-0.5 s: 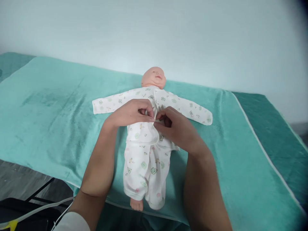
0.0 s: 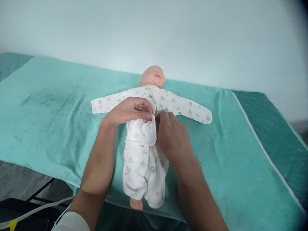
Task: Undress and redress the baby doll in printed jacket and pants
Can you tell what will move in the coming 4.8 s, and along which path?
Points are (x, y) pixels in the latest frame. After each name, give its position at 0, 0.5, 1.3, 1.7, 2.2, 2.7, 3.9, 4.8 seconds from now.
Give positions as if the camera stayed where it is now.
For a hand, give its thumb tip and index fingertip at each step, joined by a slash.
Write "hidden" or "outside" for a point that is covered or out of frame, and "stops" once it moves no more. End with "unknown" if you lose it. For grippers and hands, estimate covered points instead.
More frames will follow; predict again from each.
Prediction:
left hand: (154, 116)/(150, 116) (162, 119)/(155, 119) (160, 120)/(155, 118) (159, 120)/(154, 118) (159, 119)/(155, 117) (163, 119)/(156, 116) (152, 123)/(151, 119) (149, 103)/(143, 103)
right hand: (158, 122)/(155, 124) (163, 114)/(167, 120) (158, 115)/(162, 122) (160, 116)/(160, 120) (155, 123)/(159, 119) (154, 123)/(160, 118) (157, 117)/(161, 116) (163, 114)/(165, 120)

